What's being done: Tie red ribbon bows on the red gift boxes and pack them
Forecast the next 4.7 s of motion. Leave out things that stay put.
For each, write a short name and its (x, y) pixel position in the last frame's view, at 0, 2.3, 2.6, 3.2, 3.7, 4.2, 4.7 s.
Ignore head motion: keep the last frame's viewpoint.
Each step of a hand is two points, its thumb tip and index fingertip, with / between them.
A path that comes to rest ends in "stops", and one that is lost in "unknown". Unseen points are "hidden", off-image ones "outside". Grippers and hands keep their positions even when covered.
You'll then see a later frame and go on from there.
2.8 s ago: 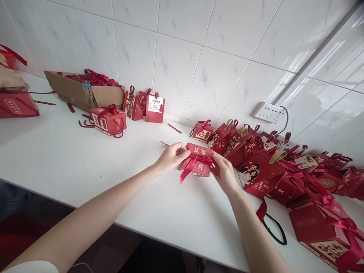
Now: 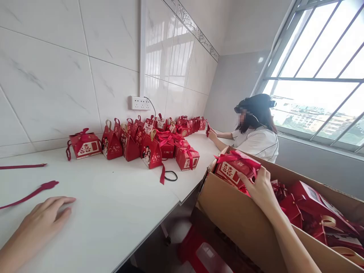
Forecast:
left hand: (65, 205)/(73, 203) outside unknown
right hand: (239, 171)/(249, 167) (117, 232)/(111, 238) (114, 205)/(111, 210) (110, 206)/(104, 211) (99, 170)/(104, 161) (99, 179)/(103, 167) (97, 179)/(99, 176)

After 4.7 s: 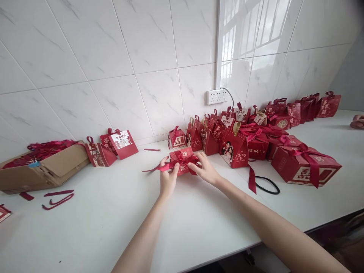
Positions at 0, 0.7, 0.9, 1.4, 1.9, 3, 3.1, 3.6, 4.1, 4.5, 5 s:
left hand: (177, 162)/(170, 156) (180, 164)/(171, 151) (180, 163)/(171, 151) (174, 160)/(172, 152) (174, 161)/(170, 166) (182, 170)/(181, 173) (183, 171)/(182, 173) (169, 169)/(171, 171) (180, 167)/(178, 165) (187, 176)/(175, 152) (176, 162)/(172, 152)
right hand: (189, 163)/(190, 161) (192, 160)/(193, 161) (189, 165)/(191, 160) (189, 164)/(192, 159) (189, 163)/(196, 158) (191, 156)/(199, 164) (194, 153)/(200, 164) (198, 153)/(196, 156) (196, 155)/(195, 158) (194, 157)/(193, 160) (193, 158)/(192, 160)

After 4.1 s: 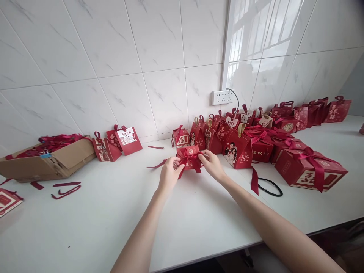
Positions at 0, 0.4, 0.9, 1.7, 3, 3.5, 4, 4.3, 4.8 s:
left hand: (183, 165)/(182, 163) (190, 174)/(180, 150) (180, 159)/(177, 150) (178, 158)/(175, 163) (180, 164)/(176, 171) (180, 165)/(182, 167) (183, 164)/(184, 167) (180, 160)/(180, 165) (177, 160)/(176, 165)

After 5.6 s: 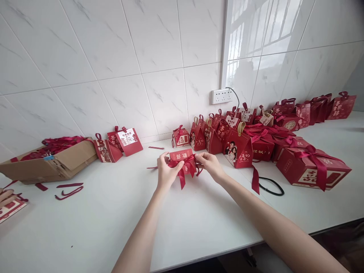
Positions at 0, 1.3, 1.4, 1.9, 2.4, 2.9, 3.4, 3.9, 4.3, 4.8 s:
left hand: (182, 161)/(169, 153) (179, 161)/(168, 154) (179, 161)/(167, 155) (178, 160)/(167, 154) (182, 160)/(171, 151) (174, 157)/(170, 158) (171, 158)/(171, 159) (183, 161)/(171, 150) stops
right hand: (193, 153)/(197, 160) (188, 171)/(196, 175) (188, 172)/(197, 175) (188, 172)/(196, 174) (192, 156)/(195, 163) (194, 155)/(195, 163) (194, 154)/(199, 163) (195, 153)/(198, 162) (195, 154)/(198, 162) (194, 154)/(196, 157)

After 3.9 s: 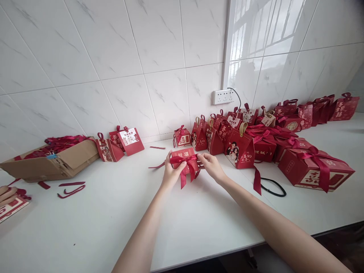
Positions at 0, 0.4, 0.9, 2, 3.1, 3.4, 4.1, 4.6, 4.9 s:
right hand: (196, 153)/(199, 162) (197, 154)/(199, 162) (196, 154)/(198, 157) (202, 150)/(200, 159) (197, 153)/(198, 158) (197, 153)/(199, 157) (188, 168)/(194, 160) (190, 174)/(195, 177) (194, 167)/(195, 171)

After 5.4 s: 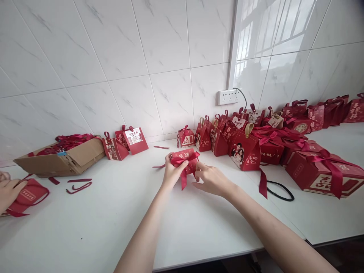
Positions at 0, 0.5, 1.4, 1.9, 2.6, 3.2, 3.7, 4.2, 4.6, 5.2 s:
red gift box with ribbon bow: (184, 162) (184, 161) (184, 161) (184, 162) (184, 162) (191, 165) stops
left hand: (187, 160)/(175, 153) (185, 160)/(174, 153) (186, 160)/(174, 153) (185, 160)/(173, 153) (185, 160)/(174, 154) (192, 164)/(181, 154) (189, 161)/(184, 154) (184, 158)/(179, 163) (183, 159)/(179, 167) (182, 160)/(179, 168)
right hand: (194, 179)/(199, 183) (192, 167)/(194, 178) (201, 162)/(208, 167) (198, 178)/(203, 179) (201, 182)/(206, 180) (199, 158)/(204, 162) (199, 156)/(202, 163) (200, 154)/(204, 161) (200, 153)/(205, 162) (203, 153)/(209, 163)

